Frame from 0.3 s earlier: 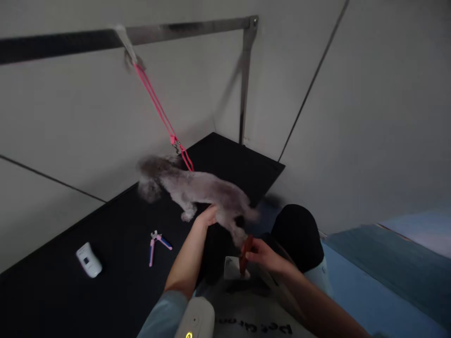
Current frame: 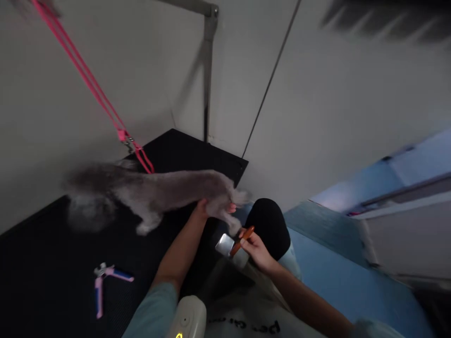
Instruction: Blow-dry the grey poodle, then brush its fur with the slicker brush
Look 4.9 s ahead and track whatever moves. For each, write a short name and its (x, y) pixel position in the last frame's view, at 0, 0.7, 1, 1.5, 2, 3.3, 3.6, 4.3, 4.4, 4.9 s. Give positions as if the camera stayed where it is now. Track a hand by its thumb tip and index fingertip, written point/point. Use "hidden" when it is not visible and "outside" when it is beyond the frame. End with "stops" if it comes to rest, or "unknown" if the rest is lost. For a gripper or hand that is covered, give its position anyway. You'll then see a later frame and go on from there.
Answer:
slicker brush with orange handle: (235, 248) (223, 221) (231, 221) (219, 241) (215, 235) (227, 209) (228, 203) (228, 220) (225, 220) (222, 216)
grey poodle: (161, 191) (143, 179) (144, 178) (153, 177) (157, 176) (154, 175) stops
left hand: (210, 194)/(227, 200) (203, 169)/(207, 177) (205, 169)/(209, 177) (210, 172)/(212, 177) (214, 173)/(214, 177) (220, 179)/(222, 179) (217, 179)/(222, 182) (214, 178)/(217, 177) stops
right hand: (240, 238)/(239, 237) (230, 227)/(230, 223) (223, 222)/(223, 218) (225, 245)/(218, 252) (213, 253)/(207, 250) (228, 227)/(221, 220) (233, 222)/(229, 221) (222, 230)/(218, 227) (218, 230)/(215, 224) (211, 224)/(210, 216)

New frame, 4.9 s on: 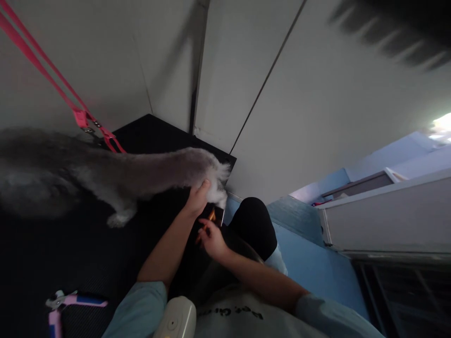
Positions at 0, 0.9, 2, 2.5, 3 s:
slicker brush with orange handle: (212, 217) (211, 233) (220, 209) (212, 200) (217, 218)
left hand: (209, 178)/(208, 175) (208, 176)/(207, 173) (210, 179)/(212, 178) (203, 180)/(208, 182) (200, 173)/(209, 181)
right hand: (200, 227)/(198, 218) (204, 239)/(201, 227) (218, 229)/(211, 226) (216, 221)/(209, 219) (216, 238)/(212, 238)

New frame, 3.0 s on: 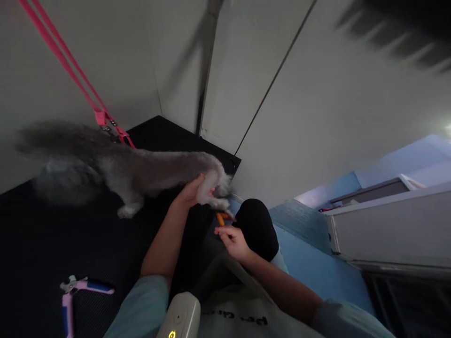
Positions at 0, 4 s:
slicker brush with orange handle: (221, 219) (221, 257)
grey poodle: (137, 172) (124, 247)
left hand: (205, 174)/(214, 182) (174, 224)/(180, 232)
right hand: (219, 238)/(214, 238) (233, 270)/(226, 276)

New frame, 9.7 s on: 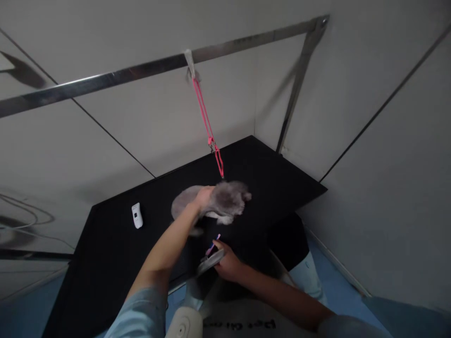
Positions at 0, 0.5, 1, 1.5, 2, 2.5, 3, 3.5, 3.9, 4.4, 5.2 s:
slicker brush with orange handle: (211, 261) (253, 234) (226, 216) (242, 227) (231, 234) (245, 221) (268, 259) (268, 206) (249, 215) (245, 216) (237, 237)
grey poodle: hidden (202, 206) (202, 203) (206, 208) (206, 210) (209, 210) (216, 211) (213, 212) (210, 213) (208, 215) (206, 215)
pink and blue nail clippers: (214, 246) (249, 220) (262, 207) stops
right hand: (213, 262)/(207, 253) (257, 227)/(250, 225) (228, 227)/(227, 229) (234, 232)/(235, 237) (232, 235)/(232, 243) (257, 231)/(255, 228) (270, 267)/(273, 269) (269, 214)/(270, 211) (254, 223)/(254, 221) (247, 221)/(247, 218) (245, 240)/(247, 236)

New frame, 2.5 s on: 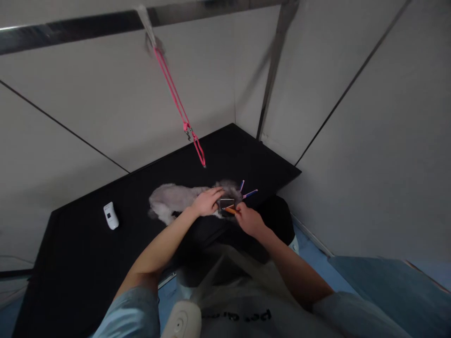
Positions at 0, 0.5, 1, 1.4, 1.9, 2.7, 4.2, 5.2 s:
slicker brush with orange handle: (228, 207) (250, 239) (249, 190) (231, 201) (227, 202) (220, 223) (217, 219) (219, 206)
grey poodle: (192, 200) (200, 200) (195, 202) (192, 204) (191, 206) (188, 206) (189, 209) (189, 210)
left hand: (217, 203)/(226, 192) (234, 210)/(242, 204) (225, 196)/(222, 200) (217, 202)/(215, 204) (206, 214)/(203, 220) (204, 214)/(200, 223) (204, 224)/(204, 223) (203, 227)/(205, 225)
right hand: (240, 215)/(239, 212) (253, 246)/(255, 248) (251, 198)/(251, 195) (237, 208)/(236, 206) (230, 207)/(230, 204) (229, 225)/(230, 221) (221, 207)/(220, 202) (221, 206)/(220, 199)

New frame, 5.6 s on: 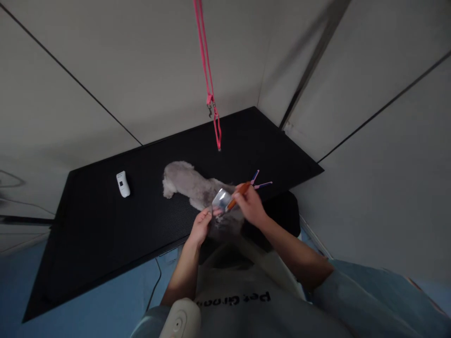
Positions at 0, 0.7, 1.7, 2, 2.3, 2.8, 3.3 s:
slicker brush with orange handle: (228, 202) (228, 218) (239, 246) (230, 248) (222, 250) (204, 239) (198, 254)
grey poodle: (199, 192) hidden (199, 189) (197, 191) (196, 189) (192, 190) (191, 193)
right hand: (235, 193)/(235, 188) (237, 197)/(237, 193) (245, 260)/(243, 268) unknown

